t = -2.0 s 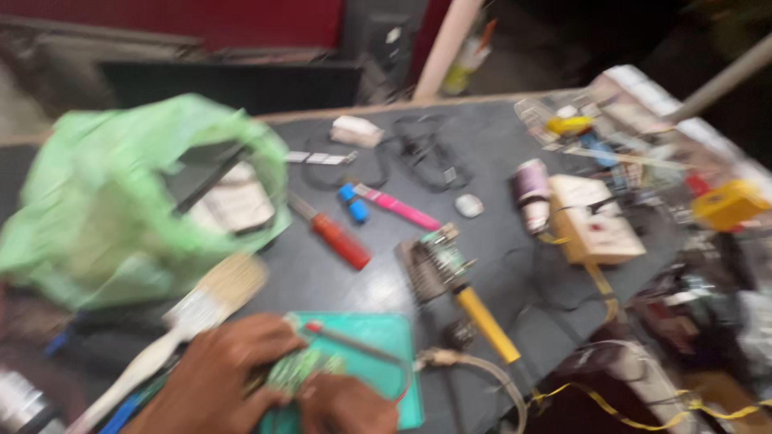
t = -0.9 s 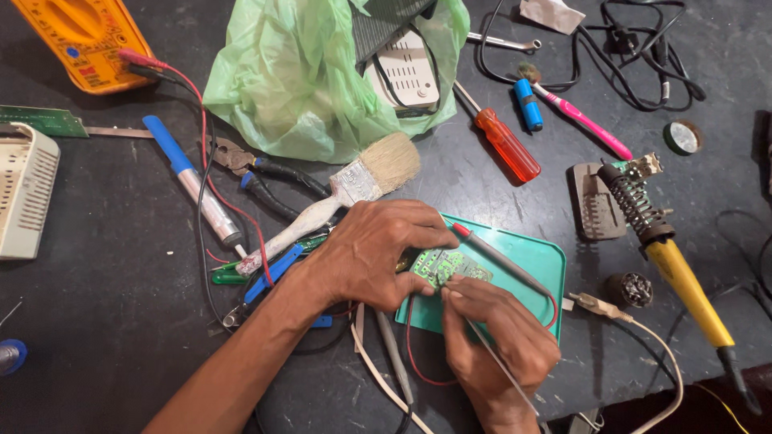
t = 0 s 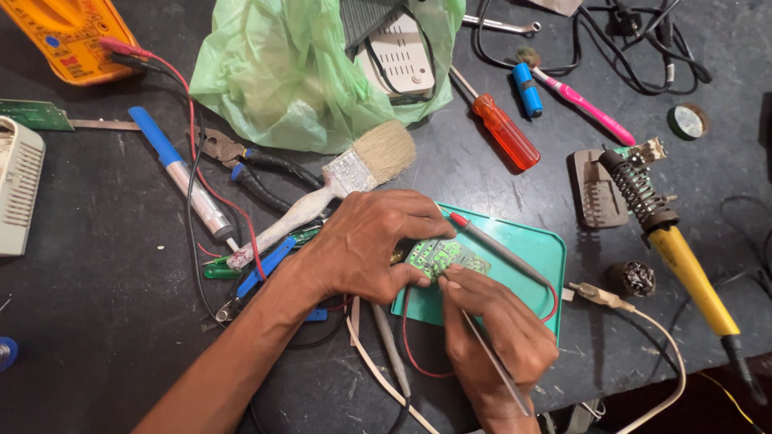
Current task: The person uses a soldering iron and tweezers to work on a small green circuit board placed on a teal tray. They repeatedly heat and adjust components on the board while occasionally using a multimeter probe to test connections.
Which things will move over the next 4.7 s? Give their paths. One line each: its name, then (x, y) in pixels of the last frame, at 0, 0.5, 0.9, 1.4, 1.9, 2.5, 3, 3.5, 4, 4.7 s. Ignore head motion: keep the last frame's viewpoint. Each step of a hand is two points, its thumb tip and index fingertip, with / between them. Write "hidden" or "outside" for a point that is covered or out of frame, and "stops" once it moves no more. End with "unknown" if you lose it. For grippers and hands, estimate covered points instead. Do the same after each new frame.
small green circuit board: (444, 259) (444, 257) (442, 256) (442, 258) (439, 258) (440, 258) (438, 258) (437, 258) (431, 258) (428, 257)
metal tweezers: (485, 344) (479, 343) (463, 350) (481, 340) (467, 338) (470, 341) (465, 340) (480, 336) (505, 318) (506, 308)
right hand: (443, 276)/(452, 287) (439, 279)/(449, 287) (433, 283)/(441, 289) (441, 279)/(453, 289) (436, 278)/(443, 286) (437, 277)/(444, 285) (443, 272)/(449, 282) (437, 277)/(448, 285) (446, 277)/(458, 272) (441, 279)/(453, 273)

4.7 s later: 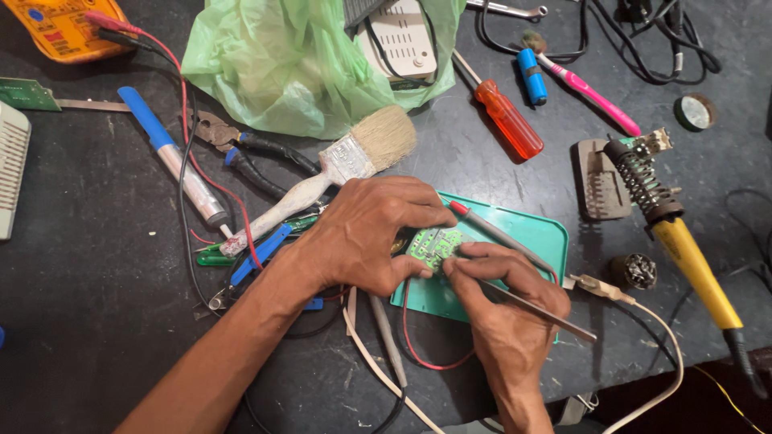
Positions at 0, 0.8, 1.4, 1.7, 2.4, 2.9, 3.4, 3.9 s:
small green circuit board: (438, 248) (452, 256) (433, 257) (433, 257) (433, 257) (433, 257) (433, 257) (451, 259)
metal tweezers: (522, 303) (541, 315) (518, 307) (504, 312) (265, 343) (281, 348) stops
green-handled screwdriver: (218, 256) (218, 256) (218, 256) (218, 256) (212, 262) (121, 298) (366, 305) (510, 309)
white-handled paintbrush: (332, 174) (332, 174) (317, 178) (288, 169) (299, 163) stops
left hand: (422, 276)/(446, 225) (435, 279)/(461, 229) (280, 217)/(299, 168) (215, 168)/(195, 52) (201, 276)/(209, 253) (98, 343)/(82, 324) (451, 389)/(470, 342) (428, 286)/(456, 221)
right hand: (451, 271)/(463, 265) (473, 258)/(486, 267) (466, 280)/(456, 273) (460, 269)/(472, 259) (317, 347)/(314, 332) (323, 356)/(327, 337) (459, 314)/(466, 284) (477, 290)/(483, 274)

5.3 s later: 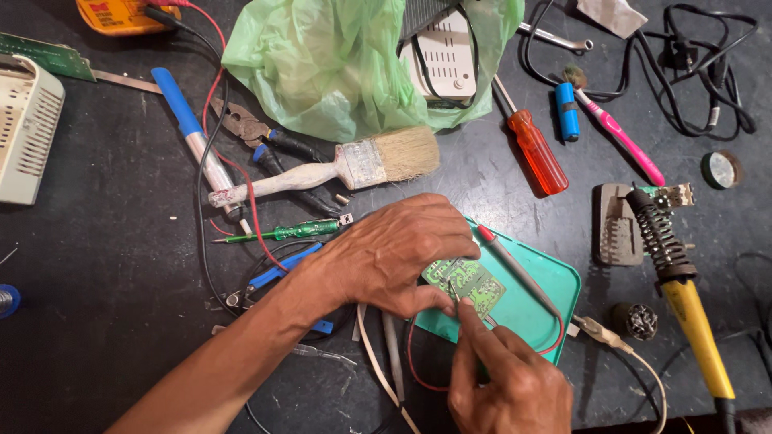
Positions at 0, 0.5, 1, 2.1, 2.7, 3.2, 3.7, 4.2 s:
green-handled screwdriver: (478, 315) (458, 294) (457, 297) (453, 303) (451, 298) (515, 368) (327, 337) (152, 299)
right hand: (466, 337)/(464, 302) (457, 334)/(458, 295) (455, 333)/(457, 299) (460, 342)/(458, 306) (455, 329)/(454, 298) (496, 362)/(511, 334) (333, 371)/(313, 323) (245, 330)/(218, 287)

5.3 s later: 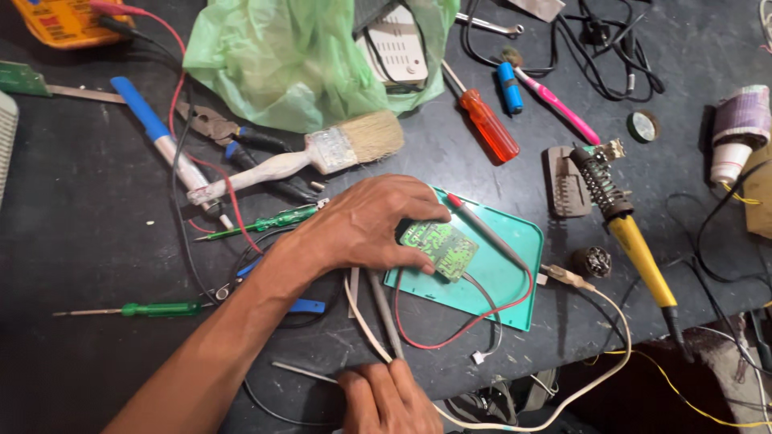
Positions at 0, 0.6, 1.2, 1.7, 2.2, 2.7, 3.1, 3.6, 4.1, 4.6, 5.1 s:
metal tweezers: (316, 375) (550, 383) (470, 330) (450, 326) (456, 327) (459, 323) (460, 323) (452, 329) (471, 328) (467, 326) (452, 330)
right hand: (361, 403)/(358, 377) (516, 366)/(528, 365) (444, 286)/(452, 278) (428, 282)/(438, 281) (430, 280)/(435, 275) (425, 274)/(437, 274) (428, 267)/(440, 276) (427, 265)/(435, 272) (435, 264)/(445, 271) (430, 266)/(442, 275) (424, 266)/(432, 275)

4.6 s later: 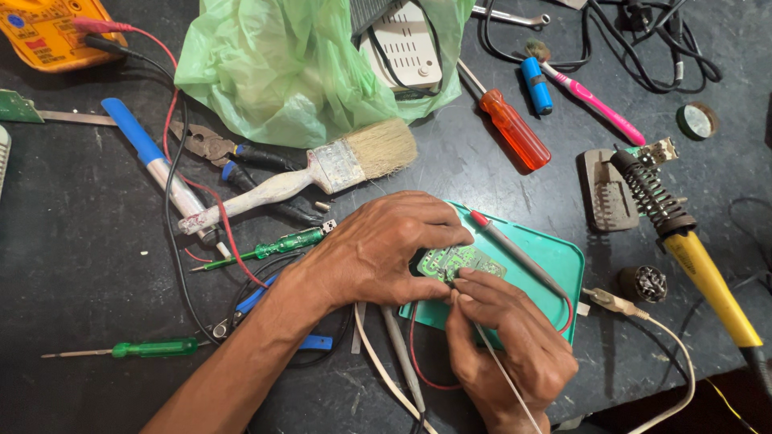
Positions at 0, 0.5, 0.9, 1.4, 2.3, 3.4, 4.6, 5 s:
metal tweezers: (497, 362) (480, 366) (502, 365) (495, 363) (480, 371) (492, 371) (500, 366) (500, 364)

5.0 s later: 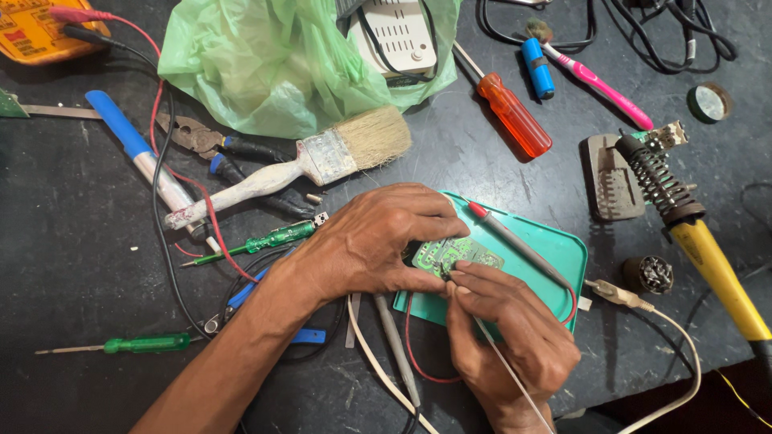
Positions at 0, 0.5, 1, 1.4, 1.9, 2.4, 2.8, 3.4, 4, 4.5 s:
metal tweezers: (501, 357) (486, 356) (494, 356) (499, 358) (485, 362) (505, 357) (504, 355) (483, 361) (488, 364) (491, 359)

